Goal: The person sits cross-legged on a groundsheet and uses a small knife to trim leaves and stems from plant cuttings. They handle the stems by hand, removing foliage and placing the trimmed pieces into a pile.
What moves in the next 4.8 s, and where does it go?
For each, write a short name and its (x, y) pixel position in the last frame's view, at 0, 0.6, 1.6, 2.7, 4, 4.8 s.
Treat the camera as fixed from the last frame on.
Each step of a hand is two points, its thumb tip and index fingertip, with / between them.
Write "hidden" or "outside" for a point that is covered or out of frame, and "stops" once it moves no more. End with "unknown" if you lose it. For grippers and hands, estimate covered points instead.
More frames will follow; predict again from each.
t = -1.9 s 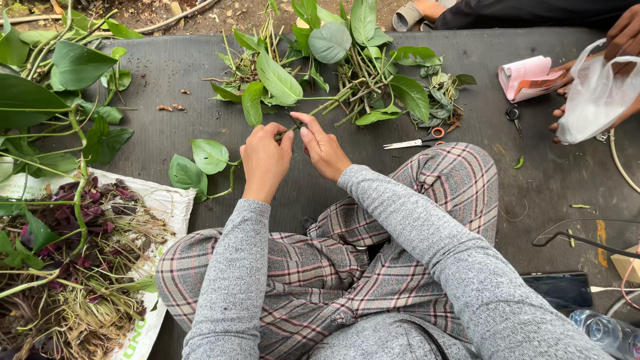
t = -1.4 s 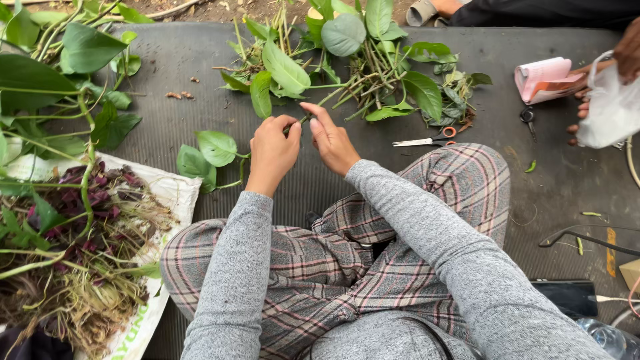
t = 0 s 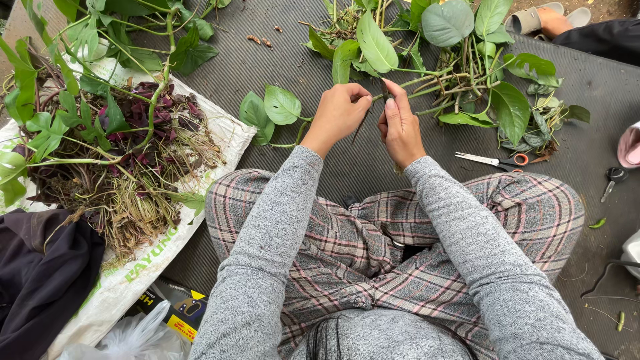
left hand: (368, 98)/(367, 97) (369, 97)/(368, 96) (378, 103)/(373, 102) (382, 108)/(377, 109) stops
right hand: (390, 102)/(386, 81) (389, 104)/(384, 83) (393, 103)/(386, 91) (393, 103)/(385, 101) (394, 100)/(386, 104) (397, 102)/(389, 108)

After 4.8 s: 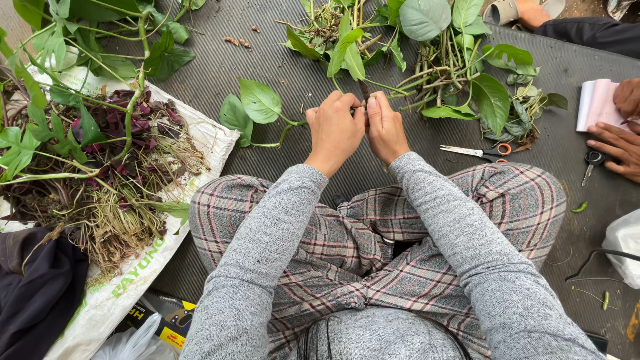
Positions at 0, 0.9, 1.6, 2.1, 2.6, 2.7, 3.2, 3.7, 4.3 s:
left hand: (361, 109)/(358, 108) (359, 107)/(354, 106) (357, 102)/(351, 102) (356, 102)/(351, 103) (353, 102)/(348, 101) stops

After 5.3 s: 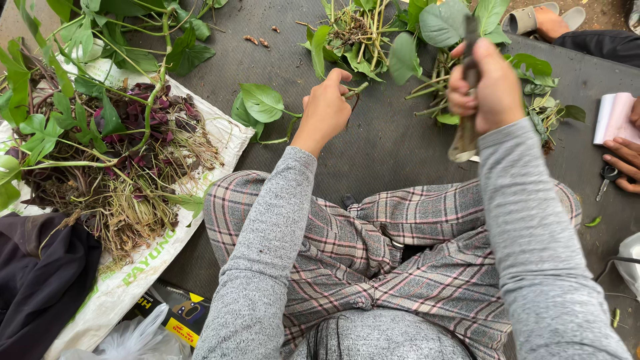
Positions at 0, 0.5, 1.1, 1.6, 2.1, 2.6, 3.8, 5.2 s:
small knife: (469, 90) (533, 76) (427, 104) (443, 94) (410, 116) (439, 91) (427, 85) (422, 85)
long leafy pothos vine: (303, 114) (326, 109) (347, 81) (384, 65) (350, 61) (350, 58) (385, 58) (401, 66)
single-leaf stem cutting: (405, 60) (434, 61) stops
left hand: (340, 97)/(346, 78) (384, 109)/(387, 107) (390, 115)/(410, 98) (367, 74)/(364, 62) (355, 70)/(358, 69) (353, 70)/(358, 67) (378, 79)/(385, 77) (392, 91)/(398, 83)
right hand: (483, 45)/(460, 57) (582, 20)/(543, 53) (405, 121)/(409, 107) (415, 92)/(421, 87) (397, 115)/(392, 101) (413, 90)/(434, 75) (421, 86)/(425, 72) (418, 85)/(420, 72)

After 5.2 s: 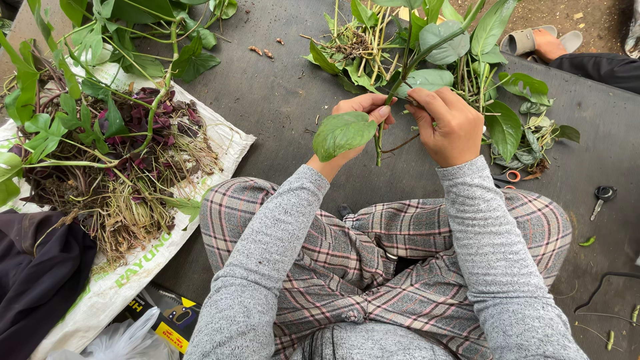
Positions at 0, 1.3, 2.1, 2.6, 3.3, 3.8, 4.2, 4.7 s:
small knife: (415, 104) (406, 106) (407, 107) (403, 111) (408, 104) (414, 109) (410, 109) (407, 109)
left hand: (387, 108)/(393, 101) (390, 114)/(395, 108) (388, 116)/(392, 113) (392, 119)/(395, 116) (385, 111)/(390, 109) (381, 109)/(385, 108) (388, 113)/(392, 110) (391, 115)/(394, 108)
right hand: (411, 104)/(413, 92) (409, 109)/(408, 96) (408, 111)/(410, 99) (406, 112)/(406, 102) (409, 108)/(412, 97) (406, 114)/(414, 102) (407, 110)/(415, 112) (410, 112)/(415, 113)

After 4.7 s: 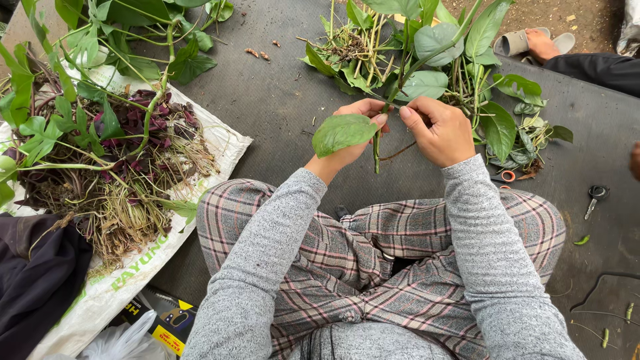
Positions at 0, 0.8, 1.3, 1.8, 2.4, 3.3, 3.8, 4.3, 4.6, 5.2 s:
long leafy pothos vine: (395, 90) (400, 95) (403, 101) stops
left hand: (386, 115)/(390, 108) (389, 123)/(390, 103) (392, 126)/(393, 119) (392, 127)/(393, 120) (394, 128)/(392, 123) (391, 125)/(396, 120) (390, 123)/(395, 122) stops
right hand: (404, 112)/(410, 112) (406, 110)/(433, 63) (406, 114)/(422, 77) (403, 115)/(419, 80) (400, 115)/(418, 79) (399, 114)/(428, 64) (398, 114)/(421, 66) (398, 114)/(416, 69) (398, 115)/(415, 69) (399, 116)/(408, 72)

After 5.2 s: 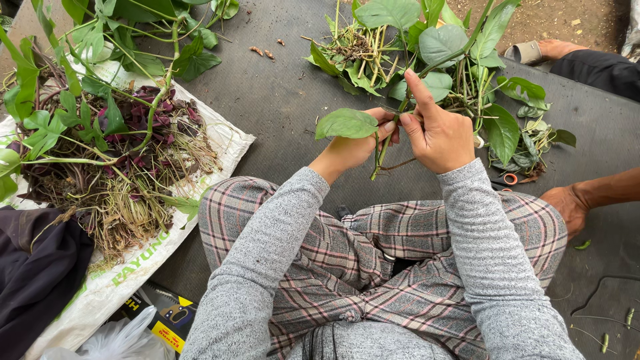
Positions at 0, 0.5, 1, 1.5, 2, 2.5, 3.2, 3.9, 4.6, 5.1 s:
right hand: (402, 115)/(412, 71) (404, 114)/(416, 69) (403, 113)/(416, 68) (404, 113)/(417, 68) (405, 111)/(415, 68) (406, 111)/(418, 66) (409, 111)/(456, 59) stops

